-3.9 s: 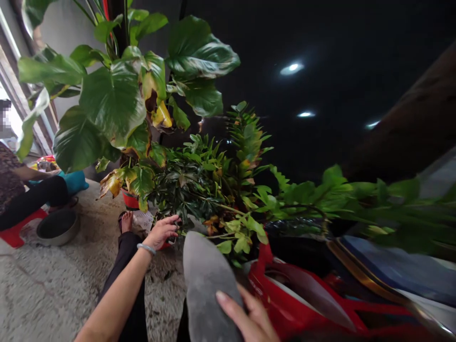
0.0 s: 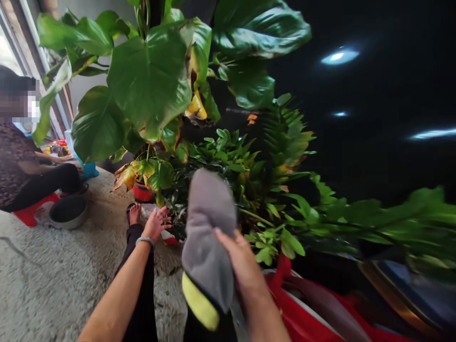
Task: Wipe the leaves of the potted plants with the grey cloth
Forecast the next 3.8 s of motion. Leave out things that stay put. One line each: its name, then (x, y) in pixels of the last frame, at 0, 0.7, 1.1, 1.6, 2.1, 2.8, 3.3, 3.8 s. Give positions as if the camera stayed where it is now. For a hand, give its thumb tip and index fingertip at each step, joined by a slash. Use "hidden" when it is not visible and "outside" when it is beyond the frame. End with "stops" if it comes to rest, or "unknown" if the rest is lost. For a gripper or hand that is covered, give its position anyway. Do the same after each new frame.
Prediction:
grey cloth with yellow underside: (209, 245) (225, 224) (290, 320) (254, 302) (239, 292) (217, 277) (209, 293) hidden
left hand: (157, 208)/(168, 207) (179, 226)/(185, 220) (185, 229)/(188, 220) (195, 225)/(194, 215) (190, 233)/(189, 221) (182, 236)/(180, 223) unknown
right hand: (211, 226)/(208, 221) (232, 218)/(229, 215) (289, 328)/(276, 311) (278, 280)/(268, 272) unknown

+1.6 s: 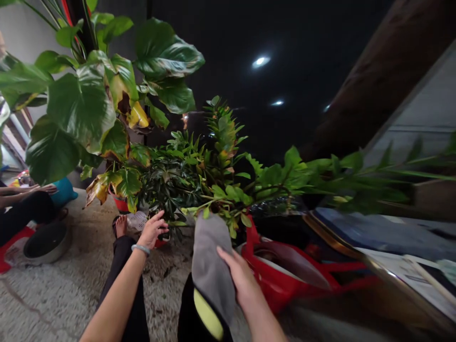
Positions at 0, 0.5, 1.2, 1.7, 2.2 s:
grey cloth with yellow underside: (212, 271) (198, 265) (176, 257) (169, 273) hidden
left hand: (164, 221)/(164, 213) (162, 229)/(162, 219) (158, 235)/(157, 224) unknown

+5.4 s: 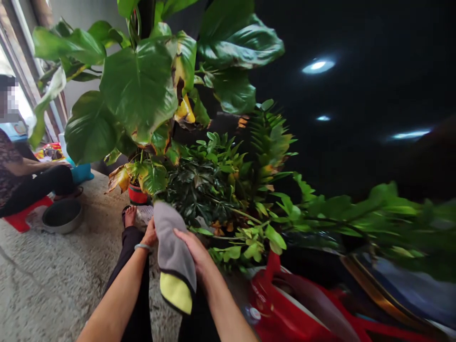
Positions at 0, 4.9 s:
grey cloth with yellow underside: (175, 255) (267, 288)
left hand: (167, 223)/(166, 215) (218, 246)/(216, 246)
right hand: (173, 231)/(171, 230) (273, 267)/(255, 260)

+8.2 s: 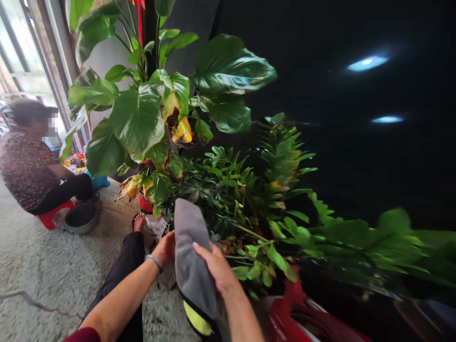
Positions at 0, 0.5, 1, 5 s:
grey cloth with yellow underside: (195, 263) (179, 233) (233, 238) (171, 237)
right hand: (195, 245)/(192, 243) (179, 223)/(177, 220) (236, 232)/(239, 233) (170, 221)/(169, 224)

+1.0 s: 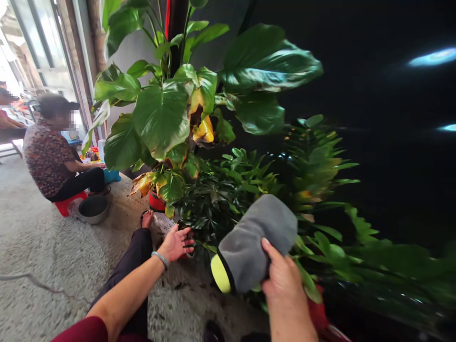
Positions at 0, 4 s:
grey cloth with yellow underside: (253, 244) (185, 236)
left hand: (176, 224)/(190, 229) (177, 228)/(178, 221)
right hand: (258, 239)/(260, 240) (185, 220)/(183, 223)

